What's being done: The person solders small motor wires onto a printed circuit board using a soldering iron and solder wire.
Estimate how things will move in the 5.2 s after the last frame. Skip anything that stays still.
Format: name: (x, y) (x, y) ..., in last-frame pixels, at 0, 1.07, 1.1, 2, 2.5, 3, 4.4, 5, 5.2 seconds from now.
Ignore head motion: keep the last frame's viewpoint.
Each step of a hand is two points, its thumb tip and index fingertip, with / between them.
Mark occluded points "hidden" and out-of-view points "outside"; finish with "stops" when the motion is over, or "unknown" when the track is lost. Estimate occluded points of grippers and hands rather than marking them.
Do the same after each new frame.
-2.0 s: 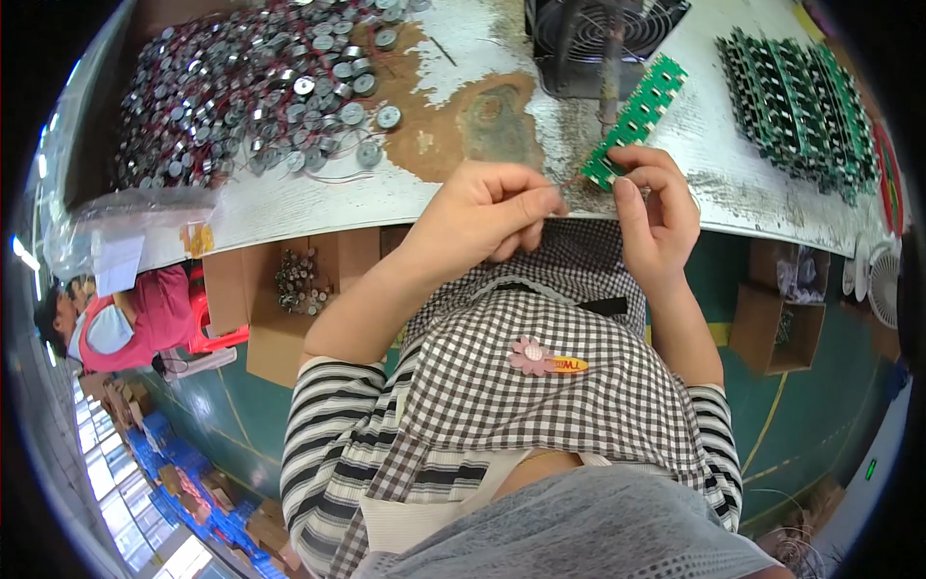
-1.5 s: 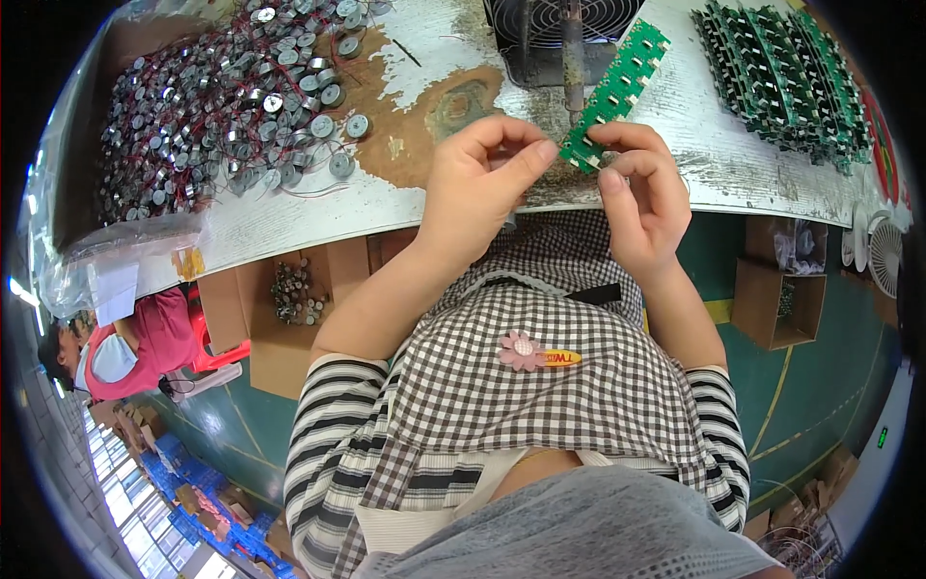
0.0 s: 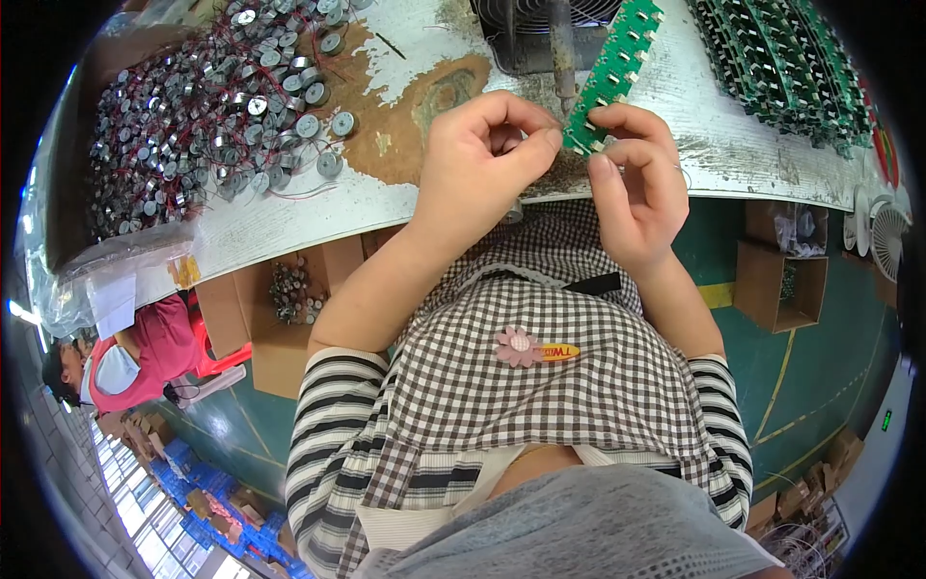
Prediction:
green circuit board strip: (615, 75) (622, 98) (623, 101) (601, 87) (607, 90) (610, 94) (606, 79) (614, 106) (616, 115)
thin solder wire: (583, 148) (611, 131) (609, 132) (568, 134) (574, 130) (579, 146) (573, 127) (616, 115) (620, 121)
small silver wired motor: (512, 213) (492, 169) (491, 168) (442, 98) stops
small silver wired motor: hidden hidden hidden hidden (302, 87) hidden hidden hidden (487, 150)
left hand: (553, 138)/(548, 135) (528, 127)/(518, 104) (510, 112)/(499, 84) (488, 124)/(486, 124) (239, 14)/(234, 5) (543, 144)/(530, 140) (553, 122)/(539, 122) (496, 100)/(487, 85) (331, 119)/(310, 98)
right hand: (590, 157)/(603, 153) (617, 141)/(619, 144) (618, 140)/(619, 143) (581, 148)/(588, 143) (586, 143)/(594, 139) (588, 156)/(599, 153) (582, 136)/(596, 135) (625, 125)/(624, 125) (632, 131)/(631, 132)

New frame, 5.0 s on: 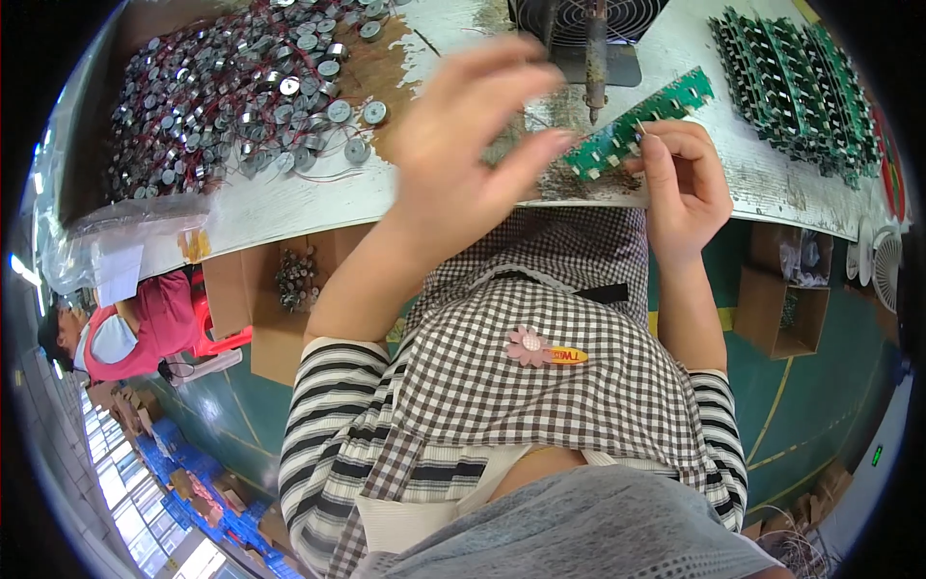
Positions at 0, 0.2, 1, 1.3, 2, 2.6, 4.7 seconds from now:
green circuit board strip: (639, 122) (640, 130) (631, 129) (631, 128) (614, 128) (620, 120) (607, 148)
thin solder wire: (641, 130) (643, 136) (632, 137) (632, 137) (601, 163) (603, 144) (629, 133)
left hand: (535, 103)/(529, 88) (375, 102)/(358, 78) (445, 119)/(445, 107) (443, 136)/(450, 115) (566, 151)/(560, 154) (581, 136)/(569, 134) (302, 17)/(311, 9)
right hand: (649, 139)/(648, 140) (654, 147)/(653, 147) (646, 147)/(643, 152) (639, 148)/(645, 151) (606, 169)/(618, 166) (613, 154)/(624, 152) (640, 143)/(639, 147)

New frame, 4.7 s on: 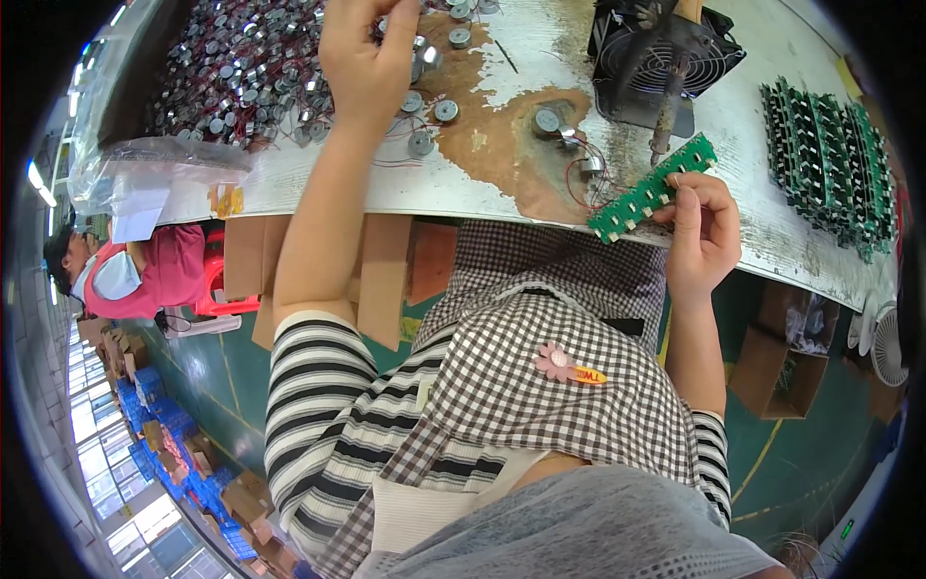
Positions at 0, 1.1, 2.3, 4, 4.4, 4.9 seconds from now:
green circuit board strip: (654, 190) (652, 184) (653, 185) (654, 186) (644, 199) (637, 202)
thin solder wire: (676, 179) (651, 194) (652, 186) (655, 178) (684, 176) (669, 181)
small silver wired motor: (428, 56) hidden hidden hidden hidden (597, 97)
left hand: (404, 1)/outside (621, 174)/(612, 174) (630, 176)/(619, 180) unknown
right hand: (685, 190)/(683, 194) (657, 203)/(667, 203) (657, 194)/(667, 194) (660, 185)/(670, 184) (691, 186)/(693, 188) (678, 189)/(680, 193)

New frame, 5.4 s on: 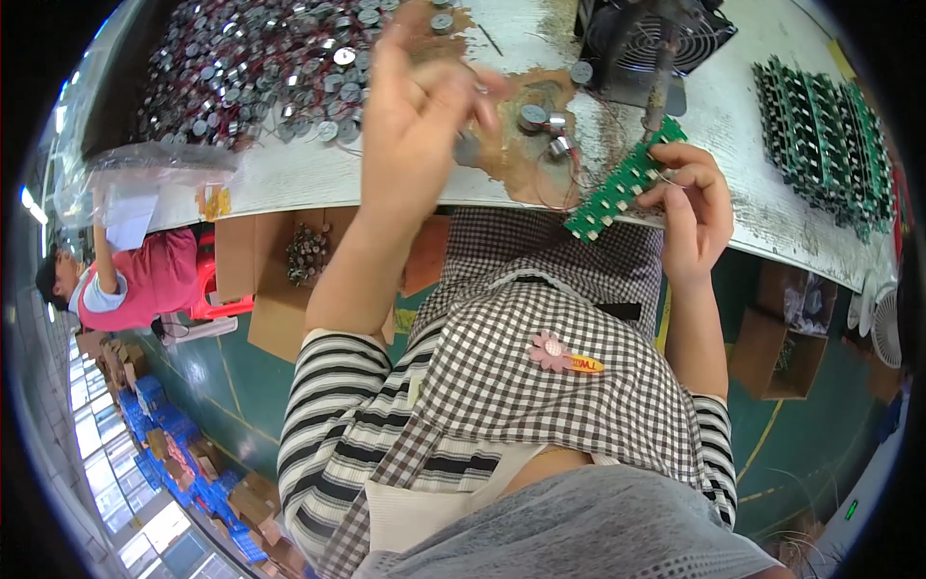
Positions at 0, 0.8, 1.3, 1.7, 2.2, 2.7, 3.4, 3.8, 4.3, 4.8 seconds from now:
green circuit board strip: (627, 179) (626, 177) (623, 177) (633, 175) (633, 175) (637, 165) (632, 173) (633, 191) (625, 197) (616, 200)
thin solder wire: (666, 178) (647, 172) (636, 164) (642, 166) (642, 163) (645, 148) (641, 153) (658, 157) (677, 161) (664, 162)
left hand: (465, 71)/(443, 27) (576, 129)/(575, 110) (596, 140)/(587, 140) (620, 158)/(611, 162) (620, 155)/(611, 157) (627, 151)/(619, 147) (624, 160)/(618, 157) (623, 173)/(618, 170) (397, 142)/(387, 115) (361, 111)/(351, 111)
right hand: (666, 181)/(671, 180) (649, 178)/(658, 181) (642, 175)/(651, 174) (649, 175)/(660, 176) (645, 172)/(658, 173) (651, 161)/(661, 157) (646, 164)/(657, 160) (654, 166)/(669, 165) (685, 166)/(686, 169) (671, 170)/(673, 172)

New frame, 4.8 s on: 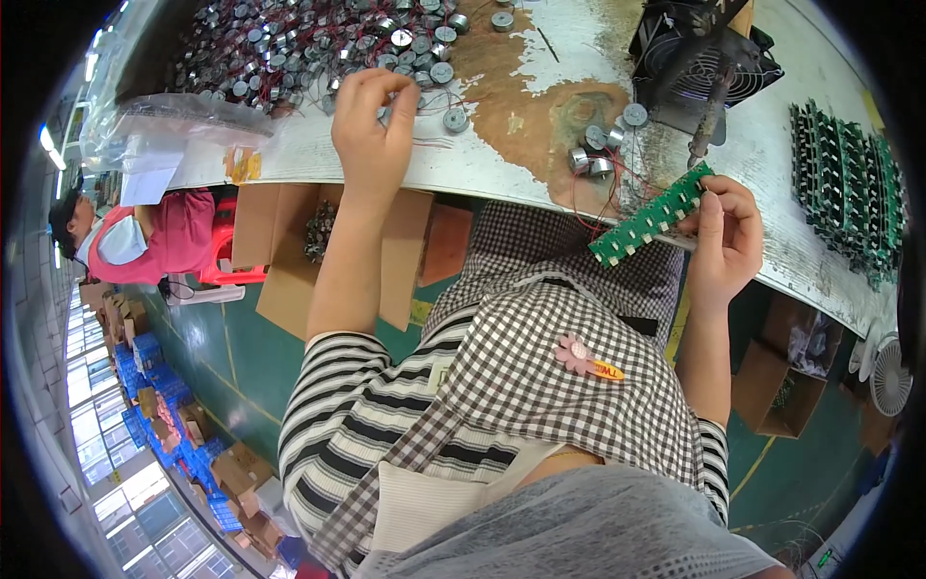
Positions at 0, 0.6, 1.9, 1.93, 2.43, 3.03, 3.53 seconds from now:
thin solder wire: (703, 188) (703, 188) (685, 193) (685, 193) (685, 181) (685, 182) hidden
left hand: (418, 92)/(407, 90) (492, 103)/(484, 94) (663, 184)/(655, 186) (662, 181)/(654, 187) (663, 173)/(661, 172) (666, 179)/(661, 176) (666, 184)/(658, 184)
right hand: (709, 196)/(710, 198) (708, 195)/(709, 200) (689, 201)/(698, 202) stops

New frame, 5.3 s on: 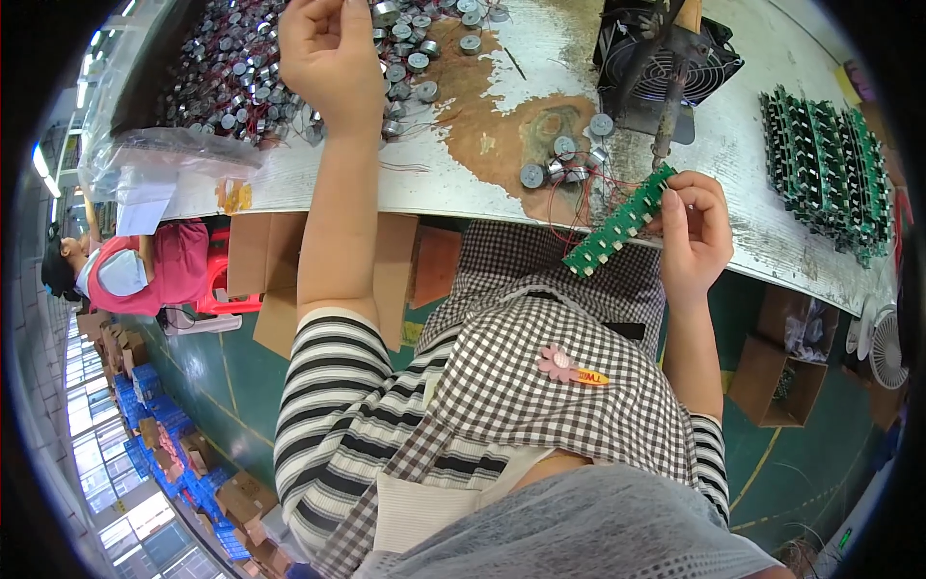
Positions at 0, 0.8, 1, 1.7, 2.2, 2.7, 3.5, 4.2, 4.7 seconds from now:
green circuit board strip: (622, 223) (615, 223) (617, 222) (622, 222) (621, 223) (614, 231) (613, 231) (614, 235) (599, 239)
thin solder wire: (666, 185) (651, 205) (652, 194) (658, 187) (660, 190) (651, 194) (652, 188) (650, 190) (657, 200)
left hand: outside (623, 187)/(617, 182) (632, 182)/(626, 179) (638, 180)/(635, 177) (639, 179)/(634, 177) (636, 187)/(630, 182) (635, 190)/(629, 187) (634, 194)/(624, 188) (539, 246)/(564, 233)
right hand: (669, 196)/(674, 199) (650, 209)/(661, 208) (654, 206)/(663, 203) (658, 198)/(666, 195) (661, 199)/(668, 198) (652, 204)/(660, 202) (652, 197)/(661, 199) (651, 201)/(662, 202) (657, 212)/(667, 206)

